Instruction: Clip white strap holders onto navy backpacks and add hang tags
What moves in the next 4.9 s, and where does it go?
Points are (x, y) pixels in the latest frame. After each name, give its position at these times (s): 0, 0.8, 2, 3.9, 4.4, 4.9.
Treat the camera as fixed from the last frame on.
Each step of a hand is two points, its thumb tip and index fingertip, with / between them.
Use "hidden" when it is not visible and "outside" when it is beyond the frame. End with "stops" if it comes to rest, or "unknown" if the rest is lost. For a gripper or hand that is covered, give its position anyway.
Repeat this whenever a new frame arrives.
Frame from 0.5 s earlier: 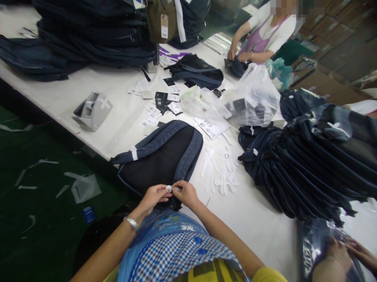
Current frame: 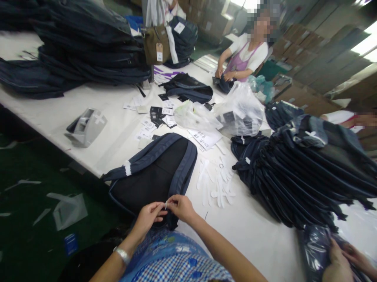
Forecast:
navy backpack with black back panel: (154, 174) (153, 176) (155, 175) (161, 167) (159, 177) (162, 176)
white strap holder: (166, 205) (164, 206) (166, 206) (184, 167) (188, 175) (184, 170)
left hand: (165, 205)/(165, 205) (164, 204)/(164, 206) (162, 205)/(161, 207) (158, 179)/(167, 171) (178, 193)/(186, 192) (179, 193)/(180, 188)
right hand: (168, 206)/(167, 205) (167, 207)/(165, 207) (176, 206)/(172, 206) (167, 195)/(190, 192) (168, 192)/(187, 190) (171, 189)/(184, 186)

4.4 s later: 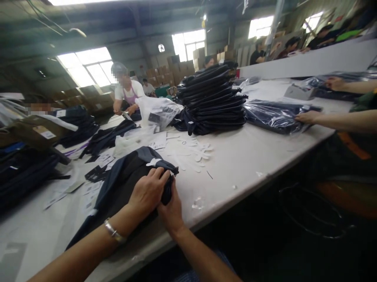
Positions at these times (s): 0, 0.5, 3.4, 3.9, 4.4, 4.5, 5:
navy backpack with black back panel: (130, 192) (131, 187) (130, 202) (134, 199) stops
white strap holder: (153, 162) (145, 162) (167, 180) (165, 184) (161, 175) (161, 176) (149, 170)
left hand: (161, 182)/(168, 174) (160, 179)/(157, 176) (113, 254)/(108, 229) (131, 244)/(139, 219) (130, 229)/(135, 207) (131, 229)/(136, 206) (120, 228)/(120, 211)
right hand: (158, 196)/(172, 176) (159, 191)/(167, 177) (178, 211)/(167, 198) (157, 231)/(149, 224) (186, 215)/(181, 204) (178, 224)/(173, 212) (177, 204)/(178, 194)

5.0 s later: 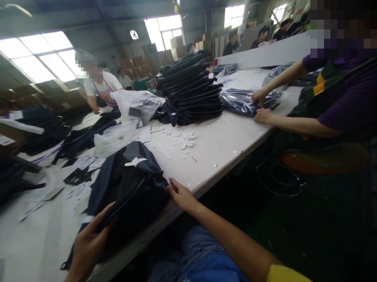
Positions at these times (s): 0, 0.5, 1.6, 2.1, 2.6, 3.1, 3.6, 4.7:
navy backpack with black back panel: (125, 192) (117, 193) (130, 188) (132, 188) (129, 188) (123, 193) (122, 200) hidden
white strap holder: (135, 162) (135, 164) (151, 163) (160, 169) (161, 172) (156, 175) (156, 179) hidden
left hand: (113, 217)/(110, 203) (142, 193)/(134, 175) (143, 200)/(149, 179) (157, 208)/(167, 190) (128, 239)/(132, 227) (109, 224)/(89, 221) (88, 252)/(90, 242) unknown
right hand: (167, 188)/(167, 181) (152, 193)/(154, 195) (170, 183)/(174, 170) (182, 176)/(182, 180) (163, 209)/(154, 191) (156, 193)/(142, 188) (162, 224)/(146, 211) unknown

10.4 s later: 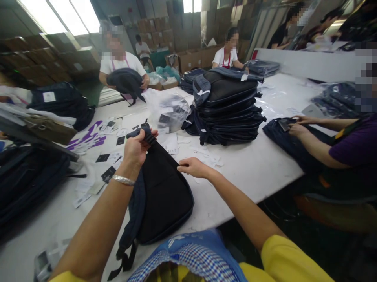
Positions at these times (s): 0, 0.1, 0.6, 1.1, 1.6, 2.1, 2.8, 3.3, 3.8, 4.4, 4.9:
navy backpack with black back panel: (162, 192) (162, 193) (165, 192) (159, 190) (152, 194) (155, 187) (154, 191) (154, 191) (155, 189) (156, 187) (157, 186)
left hand: (143, 130)/(150, 130) (145, 131)/(151, 131) (150, 145)/(154, 145) (155, 148)/(159, 147) (152, 153)/(158, 151) (158, 158)/(162, 155) (183, 195)/(183, 194) (183, 192)/(183, 192) (180, 193)/(177, 193) (182, 191)/(180, 191) (185, 190)/(180, 189)
right hand: (178, 170)/(185, 172) (179, 174)/(186, 175) (187, 190)/(190, 194) (180, 178)/(176, 169) (181, 183)/(177, 180) (176, 186)/(181, 182) (180, 182)/(175, 183) (179, 181)/(177, 182) (180, 186)/(177, 185) (182, 183)/(177, 185) (183, 182)/(178, 181)

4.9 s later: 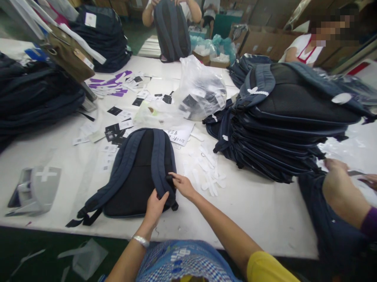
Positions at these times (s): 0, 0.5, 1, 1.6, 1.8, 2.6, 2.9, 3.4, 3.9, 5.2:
navy backpack with black back panel: (141, 174) (141, 174) (141, 174) (140, 174) (140, 173) (140, 172) (141, 173) (141, 173) (141, 173) (138, 185)
left hand: (169, 191)/(166, 186) (167, 191)/(164, 182) (172, 194)/(168, 183) (162, 189)/(162, 184) (165, 187)/(165, 187) (169, 187)/(171, 187) (172, 191)/(171, 189) (171, 191)/(167, 186) (164, 185)/(167, 181) (164, 201)/(163, 197)
right hand: (173, 180)/(168, 175) (168, 183)/(168, 180) (169, 186)/(166, 181) (170, 186)/(168, 179) (171, 185)/(167, 180) (169, 183)/(168, 183) (171, 184)/(170, 184) (172, 183)/(172, 182) (173, 185)/(173, 179) (191, 184)/(191, 184)

